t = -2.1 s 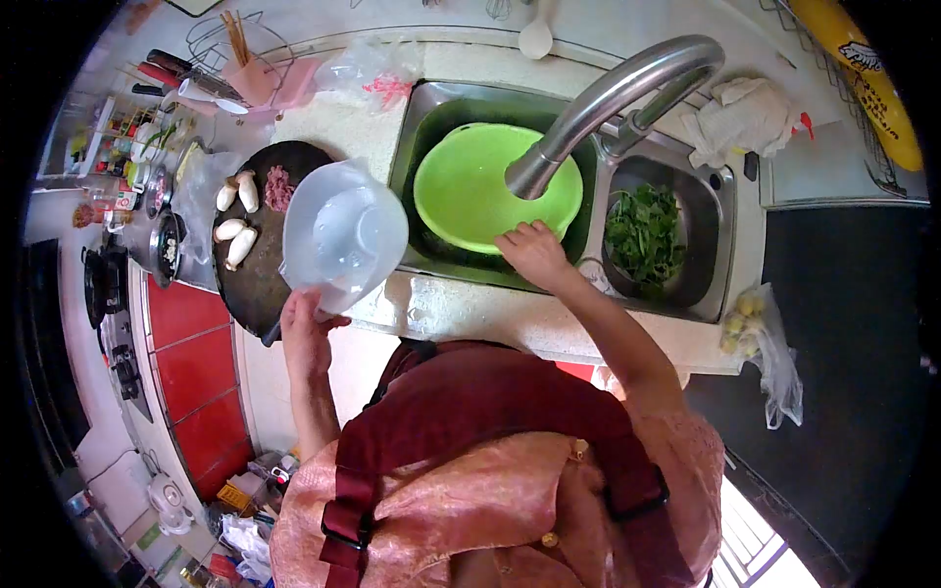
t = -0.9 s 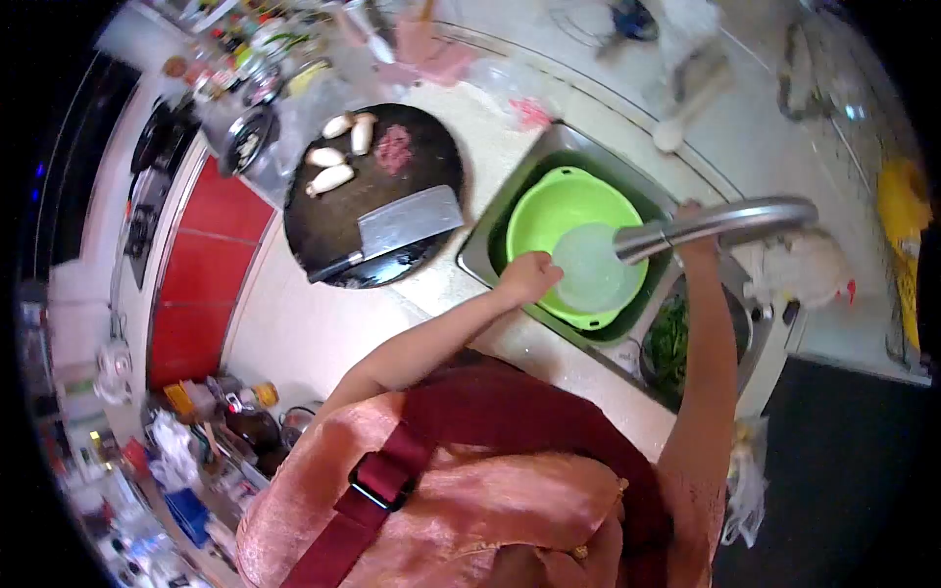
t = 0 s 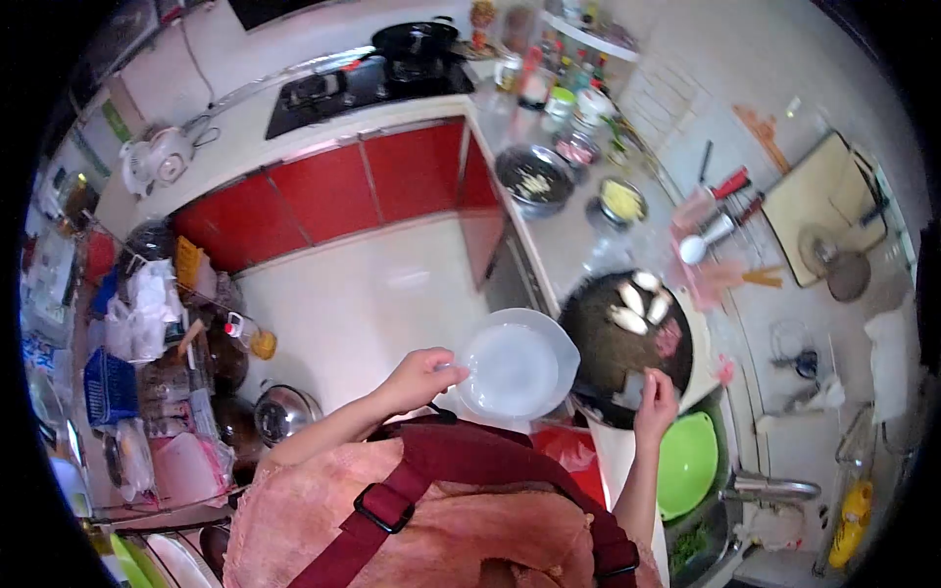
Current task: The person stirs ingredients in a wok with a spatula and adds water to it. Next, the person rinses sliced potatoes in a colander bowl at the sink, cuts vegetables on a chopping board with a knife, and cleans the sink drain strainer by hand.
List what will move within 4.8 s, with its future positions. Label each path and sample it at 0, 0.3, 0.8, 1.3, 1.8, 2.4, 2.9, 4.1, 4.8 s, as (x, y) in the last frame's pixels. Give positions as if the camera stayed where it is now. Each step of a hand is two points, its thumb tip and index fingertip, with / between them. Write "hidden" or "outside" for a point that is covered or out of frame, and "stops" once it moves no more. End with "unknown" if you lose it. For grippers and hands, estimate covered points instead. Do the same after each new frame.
translucent plastic water scoop: (515, 366) (372, 272) (292, 148) (308, 44) (357, 10) (372, 12) (374, 8) (375, 12) (382, 19)
round silver stove knob: hidden (380, 90) (380, 90) (381, 92) (381, 93) (381, 90) (380, 88) (380, 89) (389, 72)
left hand: (464, 374)/(461, 378) (332, 296)/(336, 305) (263, 165)/(262, 173) (286, 50)/(284, 56) (346, 7)/(341, 14) (364, 5)/(357, 11) (369, 1)/(361, 5) (367, 4)/(361, 8) (362, 11)/(355, 19)
right hand: (649, 379)/(646, 375) (488, 250)/(491, 252) (401, 118)/(411, 126) (378, 91)/(385, 96) (380, 94)/(389, 99) (383, 95)/(386, 100) (383, 94)/(384, 98) (381, 98)/(385, 102) (383, 85)/(391, 86)

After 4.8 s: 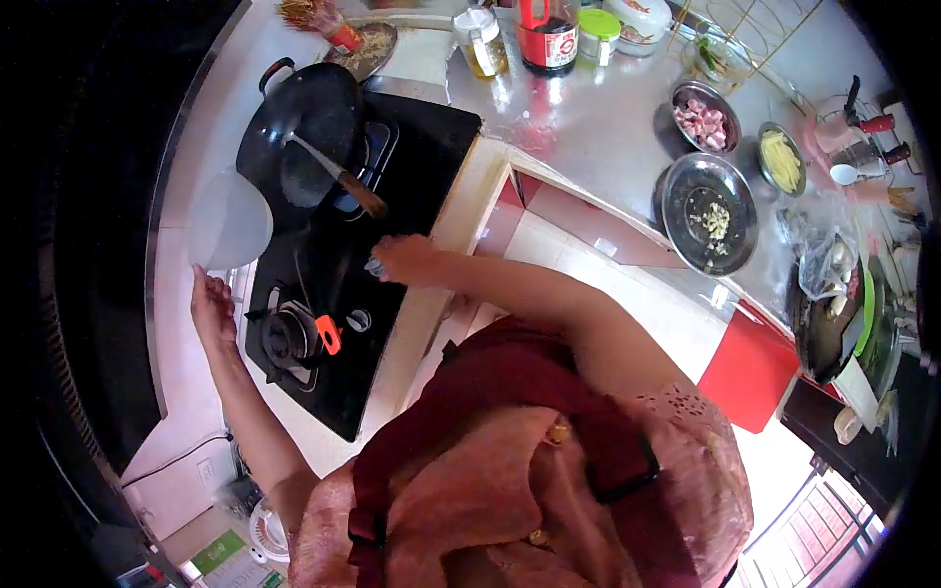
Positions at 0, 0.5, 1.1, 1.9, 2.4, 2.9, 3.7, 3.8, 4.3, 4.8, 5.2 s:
translucent plastic water scoop: (229, 220) (231, 223) (216, 259) (229, 238) (233, 230) (235, 228) (214, 231) (209, 241) (213, 302) (246, 368) (246, 400)
metal spatula with wooden handle: (334, 169) (334, 169) (334, 169) (334, 169) (334, 169) (334, 169) (334, 169) (334, 169) (334, 169) (312, 174) (332, 149)
round silver stove knob: (376, 265) (363, 262) (358, 273) (366, 267) (364, 263) (365, 262) (378, 265) stops
left hand: (195, 264)/(209, 286) (199, 271)/(214, 292) (201, 303)/(215, 314) (204, 256)/(209, 272) (207, 246)/(210, 261) (208, 243)/(211, 260) (195, 272)/(210, 291) (196, 289)/(214, 305) (208, 352)/(225, 359) (253, 414)/(264, 413) (258, 443)/(268, 440)
right hand: (383, 275)/(386, 256) (370, 271)/(366, 261) (366, 180)/(367, 200) (374, 270)/(368, 266) (373, 271)/(368, 268) (373, 271)/(368, 267) (377, 257)/(377, 250) (380, 229)/(385, 226) (362, 184)/(367, 214) (332, 205)/(337, 195) (367, 161)/(372, 157)

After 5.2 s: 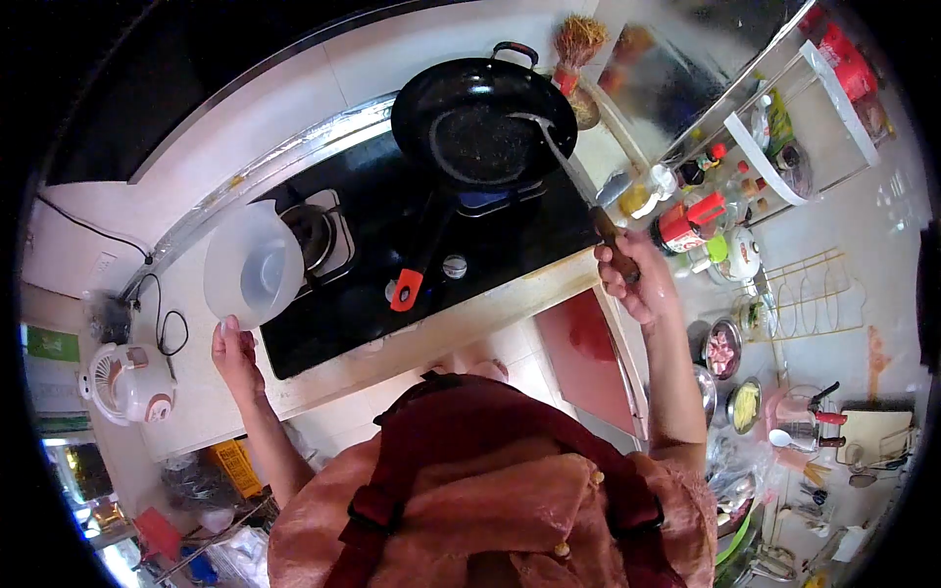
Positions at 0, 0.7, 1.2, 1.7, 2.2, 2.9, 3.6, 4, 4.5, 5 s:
translucent plastic water scoop: (253, 265) (400, 133) (418, 92) (250, 187) hidden hidden hidden hidden hidden hidden
metal spatula with wooden handle: (581, 188) (585, 204) (594, 206) (544, 176) (460, 184) (460, 184) (460, 184) hidden hidden hidden
empty clear plastic bag: (738, 492) (738, 492) (738, 492) (738, 492) (738, 492) (738, 492) (738, 492) (751, 476) (784, 497) (723, 578)
left hand: (227, 316)/(237, 322) (396, 137)/(353, 135) (403, 100)/(367, 106) (212, 243)/(225, 254) (207, 352)/(214, 357) (394, 316)/(384, 314) (667, 484)/(679, 470) (706, 507)/(743, 474) (784, 502)/(785, 492) outside
right hand: (621, 238)/(610, 231) (624, 276)/(608, 258) (627, 276)/(613, 259) (566, 241)/(557, 225) (491, 233)/(481, 242) (574, 416)/(567, 409) (692, 531)/(709, 534) (742, 487)/(763, 485) (767, 546)/(784, 538) outside

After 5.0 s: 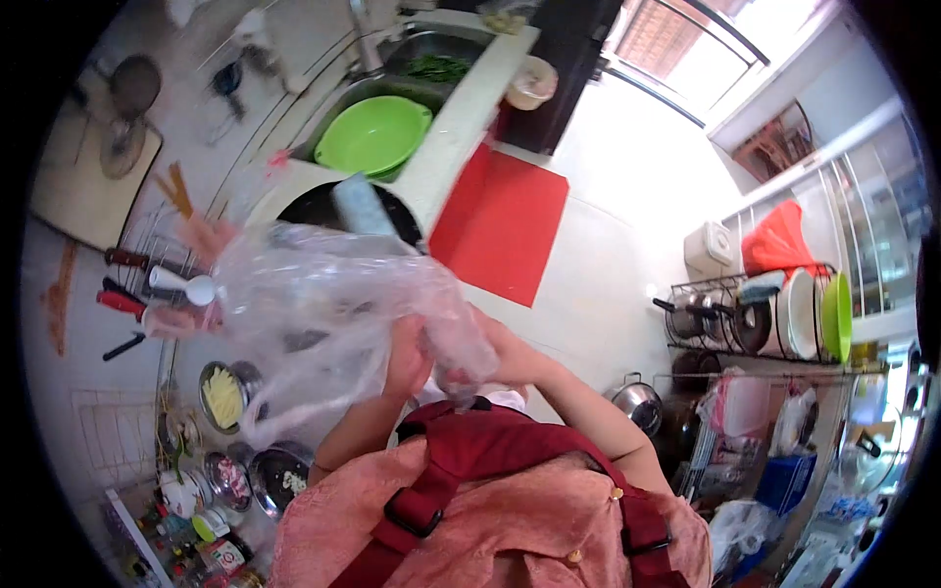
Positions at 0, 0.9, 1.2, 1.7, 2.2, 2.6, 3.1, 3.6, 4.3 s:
empty clear plastic bag: (346, 309) (715, 323) (719, 344) (714, 410) (688, 408) (677, 431) (685, 431) (716, 414) hidden
left hand: (407, 311)/(437, 300) (716, 327)/(727, 317) (728, 322)/(735, 321) (686, 284)/(690, 276) (710, 330)/(704, 329) (732, 387)/(722, 386) (747, 396)/(738, 396) (760, 395)/(753, 400) (697, 340)/(689, 333)
right hand: (458, 379)/(442, 309) (726, 331)/(714, 313) (730, 330)/(734, 318) (729, 407)/(728, 413) (702, 408)/(708, 408) (692, 434)/(697, 436) (701, 435)/(702, 440) (728, 419)/(731, 419) (677, 408)/(674, 409)

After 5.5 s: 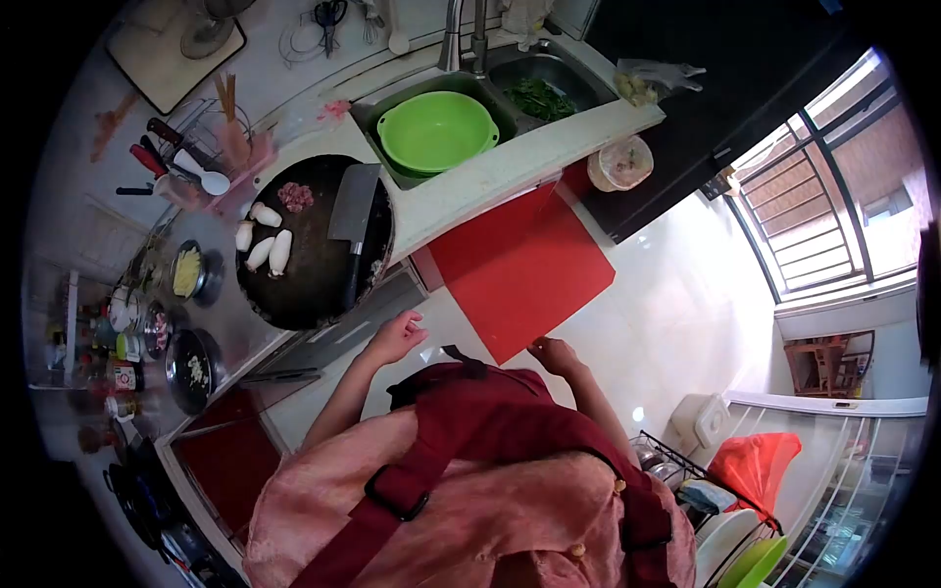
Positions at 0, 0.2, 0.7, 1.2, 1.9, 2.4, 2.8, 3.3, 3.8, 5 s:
steel bowl of potato strips: (188, 270) (188, 270) (188, 270) (188, 270) (188, 270) (187, 271) (178, 254) (247, 180) (440, 99) (441, 103)
left hand: (424, 336)/(418, 323) (431, 313)/(426, 298) (407, 231)/(403, 234) (302, 367)/(287, 368) (165, 352)/(174, 347) (197, 284)/(199, 279) (185, 276)/(187, 268) (235, 212)/(243, 202) (438, 128)/(431, 120) (442, 127)/(430, 122)
right hand: (530, 347)/(536, 346) (538, 307)/(542, 304) (485, 190)/(492, 190) (386, 227)/(385, 229) (278, 300)/(282, 301) (318, 282)/(322, 281) (353, 296)/(357, 296) (355, 201)/(355, 172) (446, 118)/(440, 72) (442, 109)/(437, 93)

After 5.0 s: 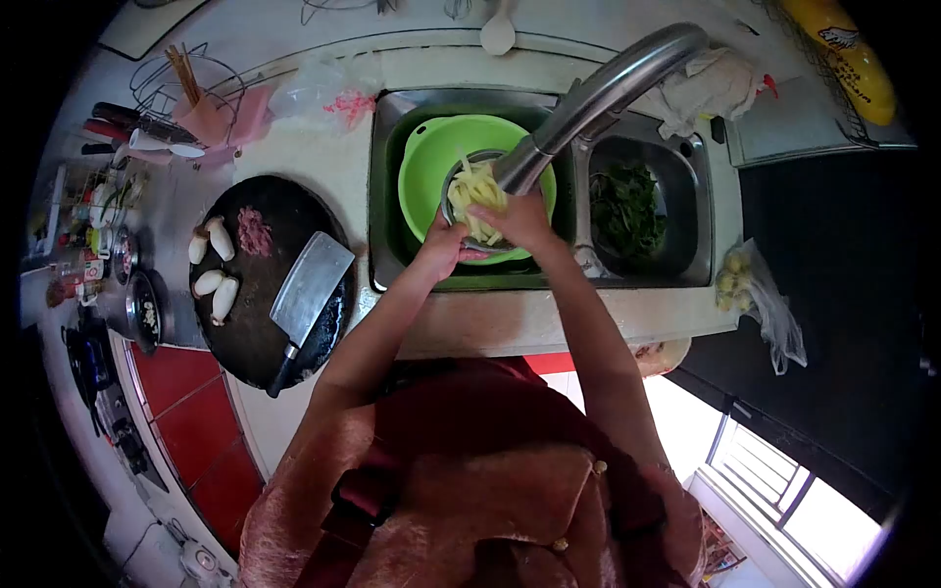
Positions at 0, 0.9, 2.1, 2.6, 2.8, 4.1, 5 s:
green plastic colander bowl: (475, 187) (483, 188) (457, 158) (460, 179) (473, 182) stops
steel bowl of potato strips: (482, 200) (465, 185) (451, 200) (461, 189) (466, 193) (465, 199) (428, 166)
left hand: (467, 226)/(462, 200) (450, 218)/(446, 196) (425, 242)/(418, 217) (438, 230)/(432, 204) (444, 230)/(435, 204) (445, 214)/(435, 189) (390, 213)/(375, 177)
right hand: (478, 209)/(491, 169) (549, 219)/(553, 217) (514, 213)/(509, 198) (514, 234)/(511, 228) (526, 256)/(526, 249) (438, 209)/(447, 169) (383, 201)/(393, 138)

